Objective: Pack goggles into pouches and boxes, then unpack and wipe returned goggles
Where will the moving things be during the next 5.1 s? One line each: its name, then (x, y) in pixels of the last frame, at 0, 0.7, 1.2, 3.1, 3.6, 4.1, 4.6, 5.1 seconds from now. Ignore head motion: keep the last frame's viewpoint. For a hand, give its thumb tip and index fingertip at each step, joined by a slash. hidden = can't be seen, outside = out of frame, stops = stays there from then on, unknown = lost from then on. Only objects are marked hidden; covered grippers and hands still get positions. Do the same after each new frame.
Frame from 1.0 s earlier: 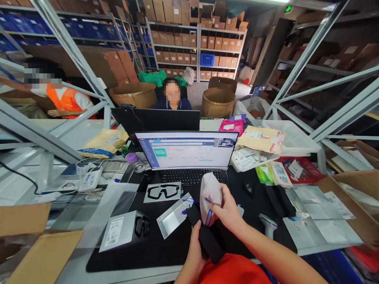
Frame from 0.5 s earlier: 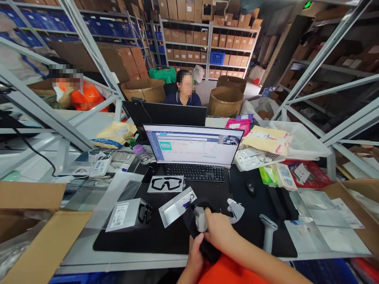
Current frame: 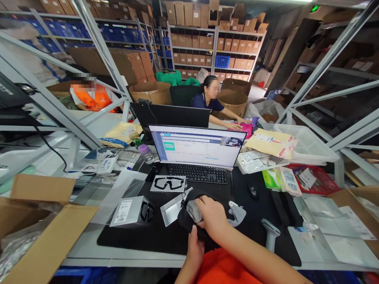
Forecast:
black zippered goggles case: (194, 222) (191, 239) (175, 244) (175, 242) (169, 243) (186, 235) (189, 238) (190, 235)
goggles in white pouch: (194, 211) (191, 223) (177, 233) (178, 232) (171, 235) (200, 235) (190, 223) (191, 222)
small cleaning cloth packet: hidden (200, 210) (200, 210) (198, 212) (203, 206) (184, 223) hidden hidden
left hand: (192, 223)/(199, 215) (182, 231)/(190, 223) (162, 237)/(169, 229) (163, 242)/(172, 231) (155, 248)/(164, 236) (176, 230)/(188, 221) (181, 228)/(194, 222) (185, 230)/(186, 221)
right hand: (201, 220)/(194, 201) (208, 245)/(191, 240) (223, 217)/(218, 212) (204, 210)/(204, 204) (204, 205)/(208, 208) (195, 233)/(186, 233) (198, 234)/(184, 236) (197, 229)/(189, 231)

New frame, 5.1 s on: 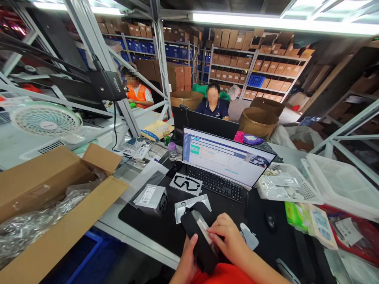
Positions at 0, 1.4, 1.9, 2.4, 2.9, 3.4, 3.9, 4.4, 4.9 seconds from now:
black zippered goggles case: (200, 240) (203, 238) (206, 233) (209, 241) (218, 241) (219, 248) (221, 254) (217, 240) (220, 239)
goggles in white pouch: (203, 227) (206, 226) (209, 221) (216, 239) hidden hidden hidden hidden hidden
right hand: (210, 234)/(203, 233) (223, 244)/(209, 222) (223, 245)/(206, 228) (222, 249)/(211, 229) (228, 207)/(225, 189) (222, 210)/(222, 216) (227, 259)/(232, 242) (216, 262)/(221, 234) (245, 270)/(231, 243)

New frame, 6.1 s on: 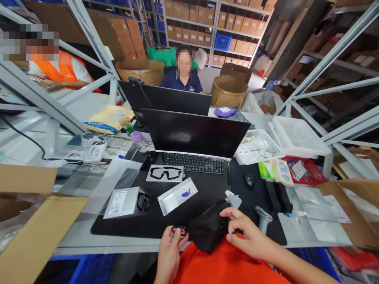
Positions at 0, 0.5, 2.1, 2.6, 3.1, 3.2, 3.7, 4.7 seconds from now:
black zippered goggles case: (208, 228) (205, 248) (234, 229) (218, 229) (202, 229) (206, 227) (212, 213) (178, 200)
left hand: (182, 225)/(179, 229) (205, 235)/(212, 220) (235, 257)/(232, 209) unknown
right hand: (228, 235)/(234, 239) (212, 254)/(218, 255) (234, 193)/(236, 204) (245, 179)/(245, 176) (239, 177)/(239, 172) (234, 180)/(232, 176) (215, 212)/(212, 185) (188, 195)/(192, 195)

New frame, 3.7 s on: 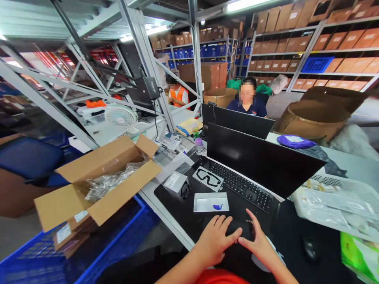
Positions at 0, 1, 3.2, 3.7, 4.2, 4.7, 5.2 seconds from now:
black zippered goggles case: (236, 237) (208, 204) (216, 213) stops
white inner box tray: (211, 203) (209, 205) (216, 214) stops
black computer mouse: (310, 248) (310, 248) (306, 239) stops
left hand: (222, 257)/(242, 230) (198, 216)/(194, 195) unknown
right hand: (239, 237)/(246, 209) (219, 206)/(223, 210) (301, 237)/(308, 234) (301, 237)/(305, 234) (300, 237)/(307, 234) (299, 236)/(306, 233) (258, 214)/(254, 208)

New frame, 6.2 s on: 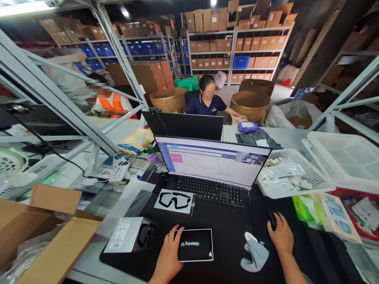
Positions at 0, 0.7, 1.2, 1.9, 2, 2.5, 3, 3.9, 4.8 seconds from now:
black zippered goggles case: (195, 245) (195, 245) (195, 245) (192, 246) (192, 247) (222, 251) (219, 262) (208, 235) outside
white inner box tray: (195, 245) (195, 245) (195, 245) (191, 248) (191, 249) (207, 250) (216, 263) (208, 241) outside
box sleeve with goggles picture: (130, 235) (130, 235) (130, 235) (127, 239) (130, 243) (127, 268) (137, 275) (151, 282) (174, 282)
left hand: (174, 260)/(182, 229) (174, 261)/(182, 229) (177, 263)/(182, 227) (136, 237)/(115, 223) (122, 246)/(103, 233) outside/(112, 268) outside/(122, 267) outside/(133, 281) (155, 273)/(159, 254)
right hand: (270, 221)/(274, 213) (271, 221)/(273, 214) (271, 220)/(278, 213) (212, 259)/(205, 228) (213, 259)/(205, 229) (228, 282)/(231, 231) (243, 270)/(228, 235) (200, 246)/(217, 216) outside/(203, 260)

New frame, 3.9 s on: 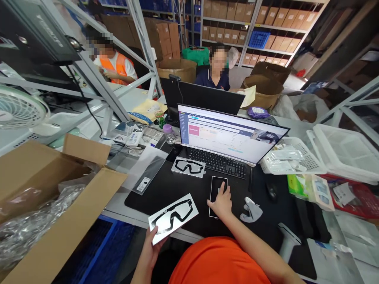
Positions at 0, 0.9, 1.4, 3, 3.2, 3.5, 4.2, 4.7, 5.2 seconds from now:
black zippered goggles case: (218, 193) (227, 223) (226, 223) hidden hidden hidden hidden hidden hidden
white inner box tray: (218, 197) (230, 223) (230, 224) hidden hidden hidden hidden hidden hidden
box sleeve with goggles picture: (173, 219) (194, 218) (192, 217) hidden (204, 210) stops
box with goggles picture: (188, 166) (188, 166) (188, 166) (188, 166) (188, 166) (188, 166) (187, 168) (169, 187) (160, 188)
left hand: (159, 227)/(156, 219) (178, 213)/(176, 203) (179, 212)/(180, 208) unknown
right hand: (210, 202)/(226, 181) (236, 240)/(216, 208) (234, 239)/(218, 209) (267, 189)/(272, 184) (267, 192)/(272, 187) (268, 191)/(272, 187) (267, 191)/(269, 187) (267, 191)/(272, 187) (267, 190)/(276, 186)

